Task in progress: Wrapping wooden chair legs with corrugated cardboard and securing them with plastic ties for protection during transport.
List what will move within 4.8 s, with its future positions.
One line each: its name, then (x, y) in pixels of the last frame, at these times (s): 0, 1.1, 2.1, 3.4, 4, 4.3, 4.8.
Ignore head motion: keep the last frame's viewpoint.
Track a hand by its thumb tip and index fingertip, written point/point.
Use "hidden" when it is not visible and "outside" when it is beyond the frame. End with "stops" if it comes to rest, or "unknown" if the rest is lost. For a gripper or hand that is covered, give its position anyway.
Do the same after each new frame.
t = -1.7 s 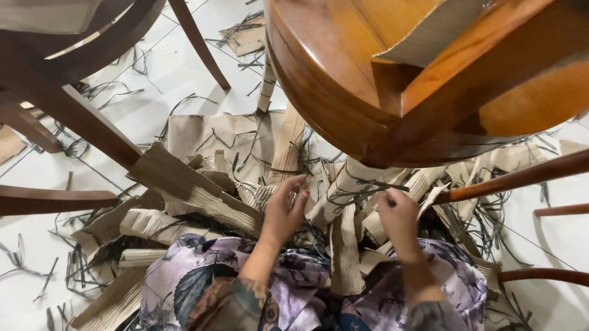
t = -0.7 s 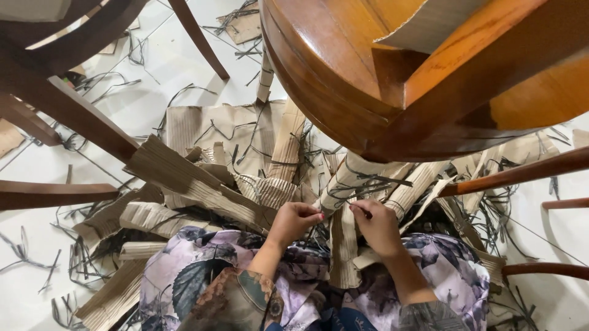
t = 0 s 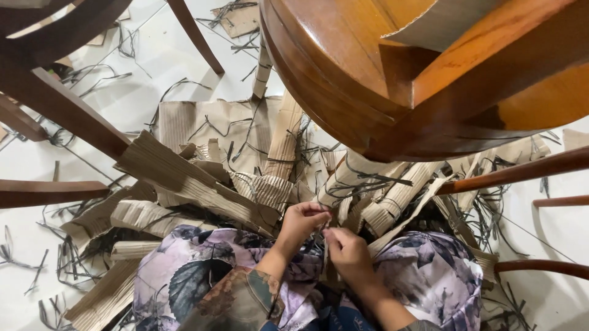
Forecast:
black plastic tie: (326, 225) (322, 218) (324, 223) (340, 207) (342, 211) (343, 215) (335, 216)
left hand: (331, 217)/(329, 214) (328, 228)/(326, 224) (320, 222)/(321, 234) (335, 211)/(334, 213) (339, 214)/(338, 212) (337, 216)/(338, 214) (334, 215)/(333, 212)
right hand: (326, 233)/(323, 231) (326, 213)/(334, 224) (341, 218)/(341, 221) (348, 208)/(354, 208) (348, 215)/(354, 214) (343, 233)/(342, 230) (340, 211)/(341, 206)

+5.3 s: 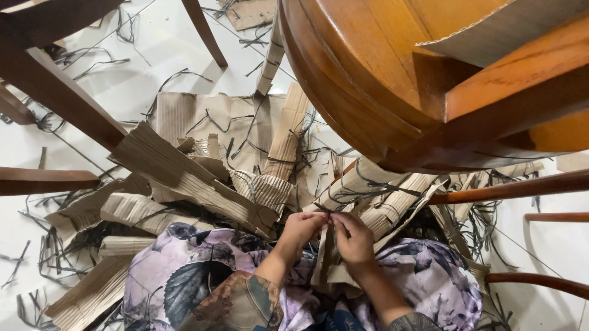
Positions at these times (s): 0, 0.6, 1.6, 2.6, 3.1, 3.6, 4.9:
glossy round-seat wooden chair: (446, 64) (446, 64) (446, 64) (451, 34) (434, 24) (421, 9) (457, 43)
black plastic tie: (329, 215) (331, 214) (330, 211) (319, 207) (319, 207) hidden hidden
long corrugated cardboard strip: (327, 256) (327, 256) (327, 256) (414, 231) (511, 310) (443, 307) hidden
left hand: (328, 217)/(330, 215) (333, 217)/(329, 212) (321, 219)/(323, 226) (301, 230)/(307, 219) (324, 242)/(318, 221) (344, 223)/(324, 188) (323, 204)/(332, 175)
right hand: (336, 219)/(331, 214) (336, 215)/(337, 215) (344, 211)/(343, 209) (419, 241)/(431, 212) (506, 303)/(503, 287) (426, 254)/(441, 235) (459, 182)/(465, 173)

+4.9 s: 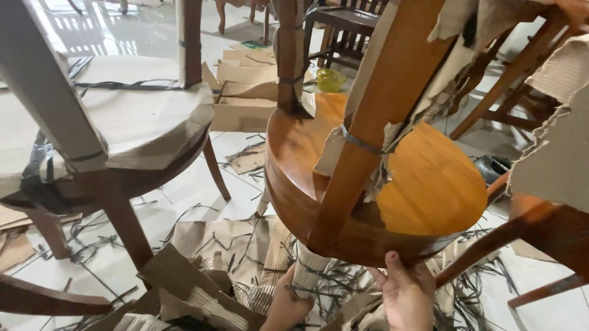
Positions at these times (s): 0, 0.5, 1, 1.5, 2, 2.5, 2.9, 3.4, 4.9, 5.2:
glossy round-seat wooden chair: (373, 175) (370, 171) (374, 169) (379, 175) (376, 165) (364, 162) (381, 170) (392, 174) (376, 172) (383, 174)
left hand: (312, 293)/(316, 268) (283, 267)/(289, 253) (279, 251)/(285, 239) (287, 249)/(291, 233) (286, 237)/(284, 223) (329, 248)/(297, 225) (339, 258)/(305, 228) (315, 228)/(291, 209) (358, 264)/(301, 232) (341, 255)/(292, 217)
right hand: (393, 254)/(397, 249) (357, 242)/(370, 223) (348, 249)/(353, 235) (348, 254)/(357, 226) (373, 255)/(378, 247) (433, 235)/(411, 220) (448, 247)/(435, 243) (426, 258)/(426, 259) (356, 286)/(364, 271) (345, 294)/(351, 293)

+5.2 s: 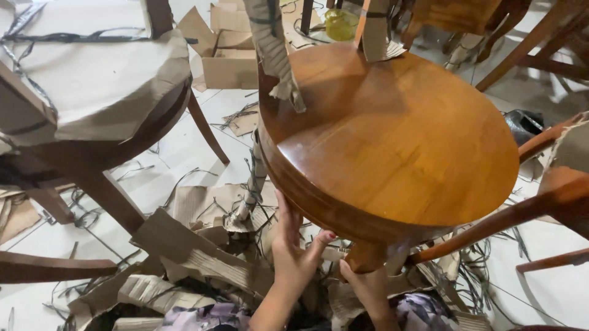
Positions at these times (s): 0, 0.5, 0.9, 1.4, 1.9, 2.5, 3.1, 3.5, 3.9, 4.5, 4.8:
glossy round-seat wooden chair: (388, 136) (366, 120) (354, 123) (363, 132) (359, 128) (367, 126) (395, 131) (395, 138) (392, 148) (384, 158) (384, 158)
left hand: (331, 231)/(276, 190) (287, 197)/(246, 153) (271, 192)/(235, 153) (291, 207)/(246, 158) (280, 195)/(242, 147) (333, 250)/(327, 228) (343, 257)/(339, 227) (354, 258)/(343, 226) (350, 260)/(346, 234) outside/(284, 323) (310, 307)/(314, 290)
right hand: (341, 262)/(348, 260) (303, 248)/(316, 255) (293, 245)/(306, 256) (311, 254)/(326, 252) (298, 249)/(315, 264) (459, 202)/(440, 177) (481, 217)/(464, 185) (477, 216)/(458, 190) (468, 224)/(444, 191) (356, 283)/(361, 272) (354, 278)/(353, 272)

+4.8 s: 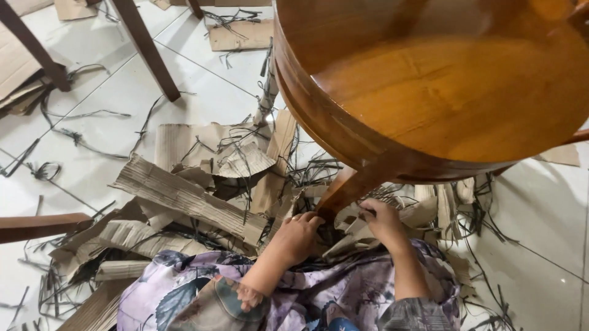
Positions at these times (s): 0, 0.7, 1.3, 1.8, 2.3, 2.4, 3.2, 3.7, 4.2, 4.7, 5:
curled corrugated cardboard piece: (350, 234) (371, 287) (262, 226) (216, 221) (261, 194) (260, 197) (261, 209) (281, 211) (289, 217) (297, 208) (323, 197)
thin black plastic tie: hidden hidden hidden hidden hidden hidden hidden hidden hidden (385, 215) (405, 214)
left hand: (315, 242)/(319, 225) (376, 285)/(376, 280) (291, 234)/(280, 222) (197, 234)/(233, 214) (273, 196)/(283, 189) (269, 198)/(282, 189) (266, 218)/(283, 205) (289, 218)/(301, 210) (295, 229)/(307, 218) (304, 219)/(315, 207) (323, 200)/(333, 193)
right hand: (362, 213)/(360, 206) (378, 288)/(382, 261) (365, 252)/(369, 246) (276, 234)/(303, 210) (286, 260)/(280, 237) (287, 236)/(292, 216) (317, 242)/(318, 240) (392, 232)/(395, 233) (378, 221)/(375, 221) (376, 232)/(380, 237) (397, 223)/(400, 228)

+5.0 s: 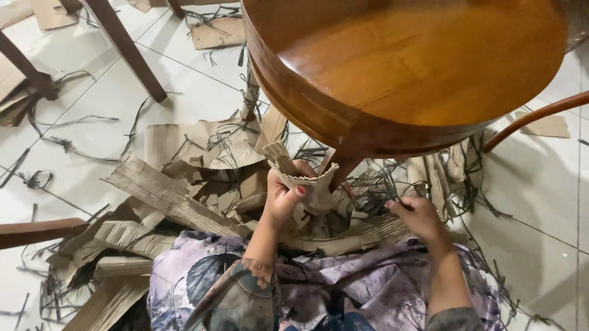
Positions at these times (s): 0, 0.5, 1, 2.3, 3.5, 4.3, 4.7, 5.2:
curled corrugated cardboard piece: (308, 186) (332, 176) (335, 172) (334, 175) (334, 175) (334, 175) (334, 175) (336, 166)
thin black plastic tie: (398, 199) (370, 185) (374, 179) (364, 228) (357, 230) (365, 231) (392, 207) (359, 180)
left hand: (307, 189)/(319, 181) (336, 181)/(317, 152) (340, 182)/(305, 152) (339, 253)/(350, 231) (354, 228)/(363, 229) (332, 220)/(327, 234) (327, 194)/(320, 191) (350, 183)/(328, 148)
right hand: (391, 208)/(394, 213) (372, 189)/(372, 182) (394, 184)/(382, 174) (380, 211)/(381, 199) (367, 248)/(360, 245) (397, 236)/(393, 238) (459, 218)/(462, 215) (370, 171)/(366, 168)

